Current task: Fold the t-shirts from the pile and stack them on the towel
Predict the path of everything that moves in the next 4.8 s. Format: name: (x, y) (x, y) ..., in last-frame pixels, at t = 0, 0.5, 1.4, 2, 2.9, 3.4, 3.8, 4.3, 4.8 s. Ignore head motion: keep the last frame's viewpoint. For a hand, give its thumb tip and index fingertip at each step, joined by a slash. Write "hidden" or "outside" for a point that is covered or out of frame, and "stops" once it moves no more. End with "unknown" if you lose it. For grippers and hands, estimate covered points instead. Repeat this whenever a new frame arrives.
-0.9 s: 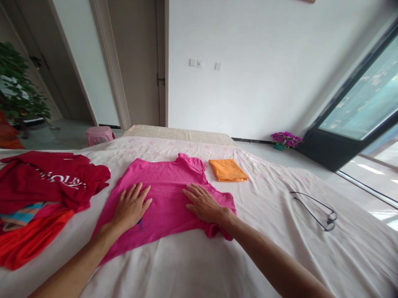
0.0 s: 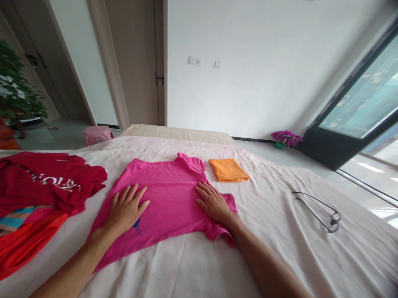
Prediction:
left hand: (145, 202)/(144, 188) (145, 202)/(144, 188) (145, 202)/(144, 189) (145, 202)/(144, 189) (145, 202)/(145, 189) (143, 190)/(148, 183) (128, 165)/(127, 161) (135, 162)/(133, 159) (142, 164)/(144, 159)
right hand: (198, 201)/(196, 188) (198, 201)/(196, 188) (199, 200)/(196, 188) (199, 201)/(196, 188) (199, 201)/(196, 189) (199, 200)/(196, 189) (205, 161)/(204, 158) (202, 159)/(202, 161) (194, 163)/(193, 157)

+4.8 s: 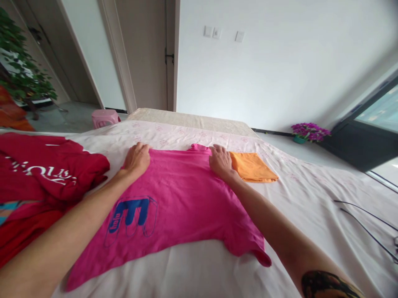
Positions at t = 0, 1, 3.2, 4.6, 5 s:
pink t-shirt: (177, 195) (179, 193) (179, 193) (181, 205) (179, 203)
folded orange towel: (252, 166) (252, 166) (273, 170) (281, 176) (281, 176)
left hand: (150, 154)/(152, 149) (168, 192)/(165, 176) (149, 203)/(149, 188) (135, 269)/(150, 266) unknown
right hand: (211, 156)/(210, 149) (196, 194)/(199, 178) (286, 170)/(288, 169) (262, 212)/(266, 219) (233, 159)/(234, 155)

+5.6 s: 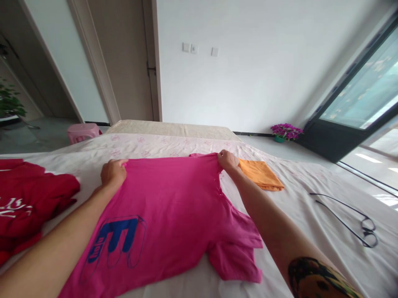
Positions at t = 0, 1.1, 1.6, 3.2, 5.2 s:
pink t-shirt: (167, 209) (163, 214) (166, 221) (167, 220) (168, 210)
left hand: (123, 166)/(126, 163) (116, 228)/(117, 213) (95, 287)/(122, 275) outside/(143, 266) unknown
right hand: (220, 154)/(220, 155) (237, 228)/(233, 225) (280, 289)/(266, 289) (266, 270)/(259, 272) (237, 185)/(234, 188)

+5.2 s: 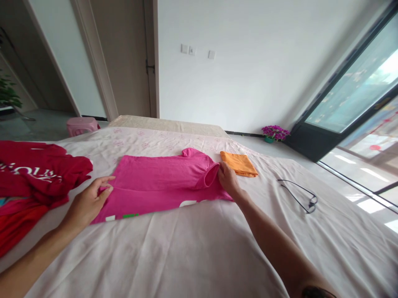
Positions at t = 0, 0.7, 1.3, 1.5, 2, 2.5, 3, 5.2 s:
right hand: (218, 168)/(216, 171) (224, 185)/(227, 179) (228, 202)/(221, 202) (220, 194)/(213, 195) (218, 177)/(215, 171) (222, 178)/(220, 176) (200, 189)/(200, 176) (203, 153)/(202, 154)

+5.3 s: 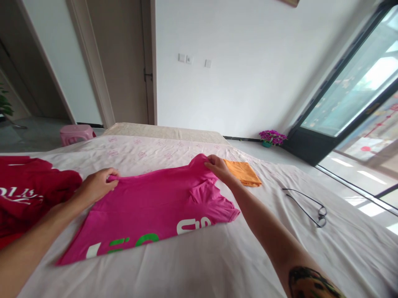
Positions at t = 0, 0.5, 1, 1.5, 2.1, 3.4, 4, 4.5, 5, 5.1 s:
pink t-shirt: (157, 207) (158, 215) (158, 215) (158, 216) (158, 217) (163, 213) stops
left hand: (116, 183)/(118, 179) (100, 200)/(104, 197) (91, 214)/(99, 212) (174, 221)/(182, 218) (196, 216)/(203, 222) (112, 206)/(111, 206) (153, 201)/(155, 190) (146, 203)/(142, 188) (114, 207)/(108, 195) (107, 208)/(96, 198)
right hand: (207, 166)/(205, 164) (221, 192)/(209, 188) (229, 202)/(220, 200) (224, 211)/(218, 208) (236, 211)/(229, 215) (196, 213)/(190, 195) (185, 209)/(184, 191) (209, 194)/(213, 183) stops

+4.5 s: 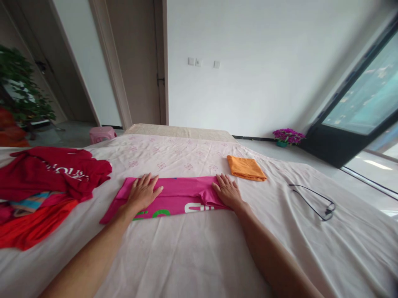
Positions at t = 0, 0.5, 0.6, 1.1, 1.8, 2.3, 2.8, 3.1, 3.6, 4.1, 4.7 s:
pink t-shirt: (174, 196) (174, 196) (174, 196) (174, 195) (191, 197) (196, 195) (194, 194) stops
left hand: (160, 188)/(156, 177) (136, 189)/(131, 180) (131, 189)/(123, 182) (129, 194)/(118, 194) (168, 181)/(163, 180) (189, 182)/(186, 180) (189, 195)/(184, 182) (194, 196)/(190, 182) (180, 190)/(179, 179) (180, 192)/(179, 181) (166, 187)/(157, 177)
right hand: (214, 184)/(217, 176) (215, 184)/(218, 176) (215, 184)/(218, 176) (199, 198)/(195, 184) (198, 199)/(194, 186) (198, 198)/(194, 186) (198, 198)/(194, 186) (198, 197)/(194, 186) (198, 197)/(193, 185) (193, 207)/(186, 198) (203, 191)/(196, 187)

